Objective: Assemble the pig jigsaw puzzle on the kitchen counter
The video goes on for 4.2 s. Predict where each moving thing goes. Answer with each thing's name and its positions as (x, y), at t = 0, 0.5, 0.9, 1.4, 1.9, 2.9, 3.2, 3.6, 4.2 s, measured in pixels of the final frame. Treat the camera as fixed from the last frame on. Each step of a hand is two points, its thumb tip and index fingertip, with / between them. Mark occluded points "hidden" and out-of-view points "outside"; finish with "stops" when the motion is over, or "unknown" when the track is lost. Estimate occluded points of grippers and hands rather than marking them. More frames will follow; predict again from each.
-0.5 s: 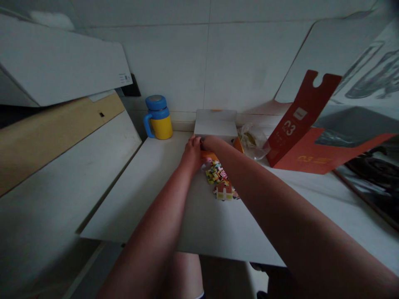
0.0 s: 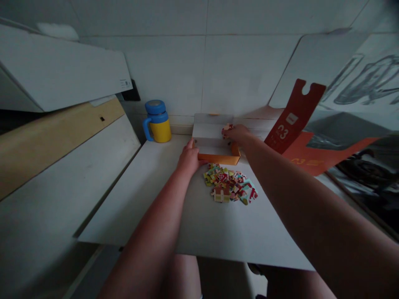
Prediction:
small orange puzzle box: (216, 148) (212, 141) (214, 147) (217, 147) (207, 144) (201, 138) stops
pile of colorful jigsaw pieces: (229, 184) (229, 184) (229, 184) (229, 184) (229, 184) (229, 184) (229, 184) (229, 184) (263, 184)
small bunch of red and white jigsaw pieces: (227, 130) (238, 143) (253, 161) (248, 159) (239, 155) (256, 164) (257, 164) (254, 170) hidden
left hand: (205, 162)/(201, 156) (193, 153)/(189, 144) (194, 154)/(187, 131) (195, 154)/(196, 141) (194, 153)/(196, 143) (195, 153)/(193, 149) (197, 151)/(196, 153) (218, 163)/(213, 167) (216, 164)/(213, 166)

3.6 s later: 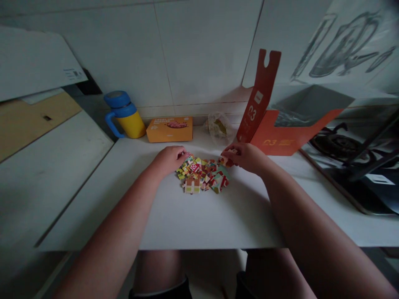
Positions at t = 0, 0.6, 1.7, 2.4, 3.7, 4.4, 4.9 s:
pile of colorful jigsaw pieces: (201, 174) (203, 174) (201, 163) (209, 162) (201, 161) stops
yellow-green and cream jigsaw piece: hidden hidden hidden hidden (165, 141) (181, 145) (182, 144)
left hand: (189, 155)/(186, 159) (188, 155)/(186, 158) (171, 158)/(177, 148) (193, 168)/(196, 154) (169, 141)/(166, 143) (183, 143)/(178, 146) (180, 142)/(177, 144)
right hand: (224, 155)/(224, 157) (222, 161)/(220, 155) (234, 161)/(233, 159) (237, 169)/(240, 163) (225, 175)/(219, 160) (237, 174)/(232, 165) (238, 165)/(236, 158)

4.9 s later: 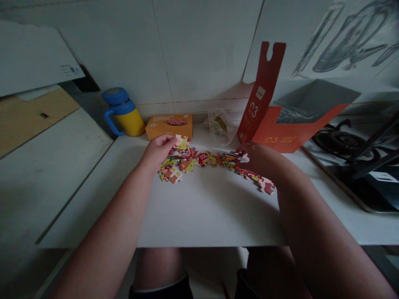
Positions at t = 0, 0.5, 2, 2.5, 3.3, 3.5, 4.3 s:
pile of colorful jigsaw pieces: (204, 159) (204, 159) (204, 159) (204, 159) (204, 159) (203, 159) (196, 160)
yellow-green and cream jigsaw piece: (181, 142) (154, 150) (153, 154) stops
pink and brown corner jigsaw piece: hidden hidden (147, 144) (141, 149) (144, 149) (144, 151) (138, 155)
left hand: (179, 139)/(177, 142) (154, 147)/(151, 148) (148, 142)/(147, 146) (139, 146)/(135, 152) (150, 151)/(142, 149) (152, 153)/(145, 149) (143, 158)/(138, 152)
right hand: (238, 162)/(236, 156) (244, 164)/(245, 156) (229, 158)/(231, 154) (229, 158)/(232, 154) (179, 201)/(171, 183) (182, 198)/(177, 182) (206, 163)/(209, 165)

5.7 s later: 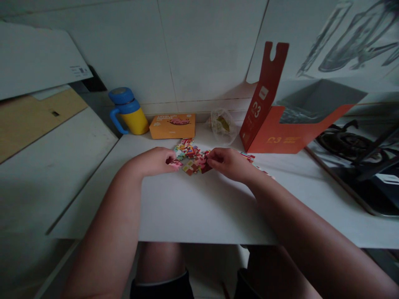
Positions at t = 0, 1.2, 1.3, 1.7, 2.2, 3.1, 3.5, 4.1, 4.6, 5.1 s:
pink and brown corner jigsaw piece: (175, 164) (195, 144) (197, 146) (196, 147) (191, 150) (192, 147) (195, 150) (196, 151) (202, 189) (201, 195)
pink pig jigsaw piece: (204, 159) (203, 156) (204, 155) (208, 152) (213, 144) (204, 147) (208, 149) (210, 151) (221, 191) (219, 195)
left hand: (179, 169)/(172, 167) (199, 145)/(197, 145) (201, 147)/(197, 147) (203, 152)/(197, 144) (203, 154)/(197, 146) (199, 149)/(195, 141) (198, 146)/(196, 141) (198, 147)/(197, 143) (204, 190)/(202, 183) (201, 192)/(205, 191)
right hand: (210, 163)/(208, 165) (208, 159)/(209, 160) (209, 158)/(209, 159) (212, 152)/(214, 154) (210, 151)/(215, 147) (214, 143)/(217, 146) (210, 150)/(213, 146) (211, 148)/(217, 152) (224, 192)/(226, 189) (220, 193)/(222, 190)

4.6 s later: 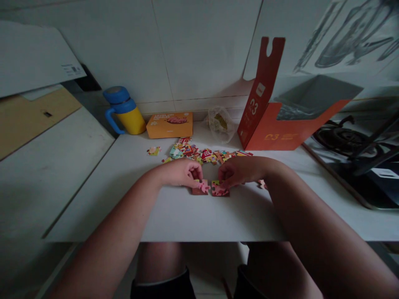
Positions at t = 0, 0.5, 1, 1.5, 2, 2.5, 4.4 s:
pink pig jigsaw piece: (219, 189) (217, 193) (217, 197) (214, 196) (214, 193) (211, 195) hidden
left hand: (203, 189)/(201, 181) (200, 191)/(203, 190) (200, 192)/(205, 191) (202, 194)/(203, 189) stops
right hand: (223, 191)/(225, 187) (219, 191)/(221, 189) (214, 195)/(214, 189) (218, 209)/(210, 189) (219, 201)/(213, 188) (211, 204)/(211, 191) (209, 164)/(212, 155)

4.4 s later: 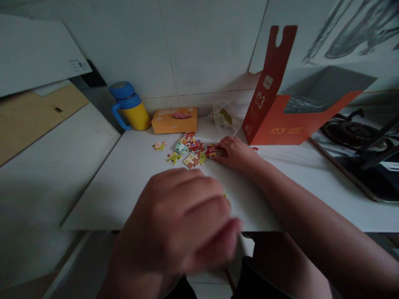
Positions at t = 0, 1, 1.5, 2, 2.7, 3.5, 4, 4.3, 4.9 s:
pink pig jigsaw piece: hidden (219, 201) (207, 191) (195, 184) (193, 184) (209, 193) stops
brown jigsaw piece with green stripe: (212, 151) (214, 149) (215, 155) (208, 179) (207, 184) (225, 195) stops
right hand: (214, 158)/(217, 150) (213, 154)/(216, 146) (215, 163)/(216, 155) (216, 186)/(212, 179) (211, 190)/(214, 185) (229, 145)/(233, 149) (226, 146)/(232, 151) (226, 147)/(232, 152) (229, 146)/(233, 150)

